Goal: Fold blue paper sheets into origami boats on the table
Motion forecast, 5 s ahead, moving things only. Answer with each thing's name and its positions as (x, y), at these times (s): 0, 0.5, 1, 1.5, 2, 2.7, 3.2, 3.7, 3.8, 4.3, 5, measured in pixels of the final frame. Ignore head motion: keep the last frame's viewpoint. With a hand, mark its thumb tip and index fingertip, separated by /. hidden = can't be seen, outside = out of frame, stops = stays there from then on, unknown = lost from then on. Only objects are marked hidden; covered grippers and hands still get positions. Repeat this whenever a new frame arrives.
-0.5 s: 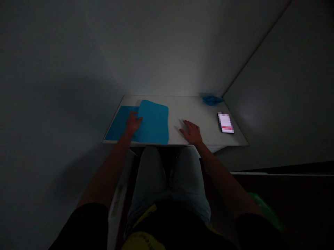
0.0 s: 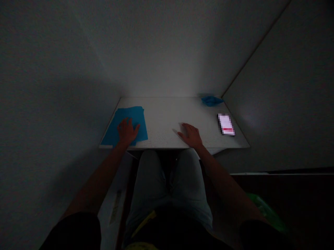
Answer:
creased blue origami paper: (211, 101) (211, 101) (212, 101) (175, 122) (172, 129) (169, 133) (170, 131) (170, 131) (171, 131) (175, 133) (177, 138)
left hand: (137, 125)/(131, 119) (160, 136)/(157, 127) (165, 139)/(159, 128) (158, 129)/(157, 126) (164, 132)/(166, 125) (166, 127)/(166, 127) (166, 123)/(166, 124) (164, 119)/(162, 119) (169, 124)/(164, 120) (171, 127)/(174, 127) (171, 131)/(172, 137)
right hand: (179, 132)/(181, 124) (183, 127)/(184, 122) (198, 106)/(200, 104) (176, 131)/(174, 133) (175, 131)/(175, 130) (175, 131)/(173, 129) (174, 131)/(172, 128) (172, 132)/(174, 127) (173, 131)/(174, 126) (174, 130)/(175, 128) (176, 126)/(178, 127)

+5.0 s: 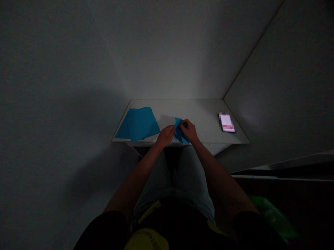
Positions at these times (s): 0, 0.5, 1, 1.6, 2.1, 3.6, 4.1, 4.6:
creased blue origami paper: (180, 131) (176, 132) (178, 132) (183, 129) (182, 132) (151, 123) (143, 126) (142, 125)
left hand: (175, 128)/(176, 133) (162, 124)/(164, 130) (159, 121)/(159, 126) (181, 132)/(175, 125) (179, 134)/(174, 122) (141, 118)/(137, 115) (149, 126)/(143, 120) (142, 123)/(136, 120)
right hand: (179, 123)/(181, 124) (191, 119)/(192, 124) (201, 119)/(202, 124) (208, 128)/(209, 127) (182, 135)/(183, 128) (190, 125)/(190, 126) (188, 127)/(189, 128) (186, 127)/(188, 130)

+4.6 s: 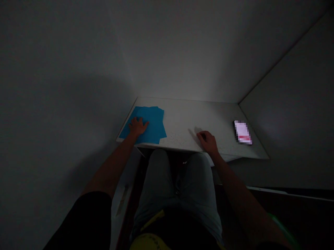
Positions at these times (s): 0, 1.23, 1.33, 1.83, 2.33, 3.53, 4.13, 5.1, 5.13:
creased blue origami paper: (148, 125) (150, 121) (152, 122) (183, 124) (194, 131) (192, 136) stops
left hand: (148, 123)/(142, 119) (145, 114)/(142, 109) (148, 112)/(146, 109) (181, 122)/(178, 121) (186, 122)/(180, 111) (180, 122)/(179, 120) (189, 138)/(189, 129) (185, 144)/(187, 135) (186, 145)/(187, 136)
right hand: (197, 133)/(198, 135) (196, 134)/(197, 135) (196, 134)/(197, 135) (203, 133)/(201, 130) (208, 129)/(208, 131) (204, 128)/(204, 130) (196, 135)/(197, 128) (193, 142)/(191, 134) (193, 143)/(191, 134)

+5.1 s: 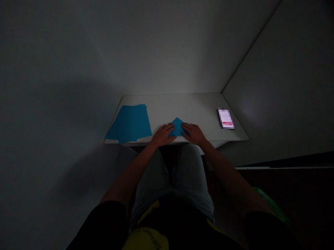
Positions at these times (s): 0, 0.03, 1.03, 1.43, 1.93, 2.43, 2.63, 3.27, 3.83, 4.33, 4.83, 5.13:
creased blue origami paper: (177, 128) (178, 128) (179, 131) (178, 130) (179, 135) (176, 128) (177, 131) (178, 139) (178, 139) (178, 139) (178, 140) (179, 143)
left hand: (175, 137)/(175, 128) (175, 137)/(175, 128) (172, 131)/(175, 127) (174, 140)/(175, 131) (164, 142)/(170, 139) (163, 125)/(162, 120) (164, 128)/(164, 122) (163, 142)/(168, 138) (167, 138)/(168, 136) (166, 140)/(165, 132) (166, 139)/(167, 130) (167, 139)/(167, 137)
right hand: (182, 133)/(179, 126) (181, 135)/(180, 126) (185, 131)/(182, 125) (183, 139)/(182, 130) (192, 143)/(187, 137) (188, 125)/(188, 124) (188, 127)/(187, 121) (192, 143)/(186, 135) (191, 139)/(188, 138) (188, 137)/(186, 131) (189, 137)/(187, 133) (190, 139)/(188, 137)

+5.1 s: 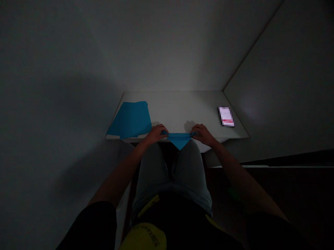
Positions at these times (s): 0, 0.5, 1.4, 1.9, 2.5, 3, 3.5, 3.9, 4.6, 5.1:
creased blue origami paper: (180, 140) (179, 142) (177, 122) (177, 121) (177, 124) (174, 123) (174, 128) (174, 129) (177, 129) (179, 127)
left hand: (168, 136)/(168, 134) (166, 141)/(167, 138) (169, 126)/(166, 124) (168, 125)/(165, 125) (167, 122)/(164, 126) (173, 129)/(168, 131) (171, 129)/(171, 128) (169, 127)/(171, 122) (172, 129)/(173, 126) (175, 127)/(174, 124)
right hand: (191, 136)/(189, 135) (191, 140)/(189, 138) (187, 127)/(188, 123) (187, 125)/(188, 123) (187, 125)/(189, 124) (178, 122)/(177, 120) (180, 128)/(179, 127) (180, 128)/(177, 125) (184, 130)/(182, 128) (187, 121)/(185, 122)

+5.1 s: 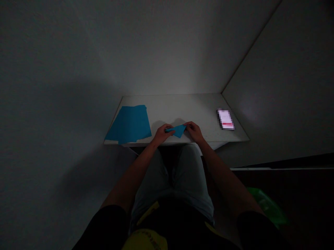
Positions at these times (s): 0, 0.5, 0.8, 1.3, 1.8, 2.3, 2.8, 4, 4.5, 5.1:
creased blue origami paper: (178, 131) (176, 125) (177, 128) (175, 128) (175, 128) (176, 127) (176, 124) (173, 126) (198, 107) (213, 97)
left hand: (175, 131)/(173, 128) (176, 133)/(176, 126) (177, 136)/(176, 127) (173, 132)/(173, 124) (172, 130)/(172, 128) (172, 126)/(171, 128) (168, 123)/(164, 126) (161, 121)/(164, 126) (160, 121)/(165, 124) (163, 123)/(167, 126)
right hand: (186, 125)/(185, 126) (173, 129)/(176, 123) (174, 132)/(175, 126) (177, 130)/(178, 121) (179, 129)/(180, 126) (182, 125)/(183, 127) (187, 122)/(188, 123) (184, 132)/(184, 129) (204, 118)/(202, 116) (213, 103)/(214, 105)

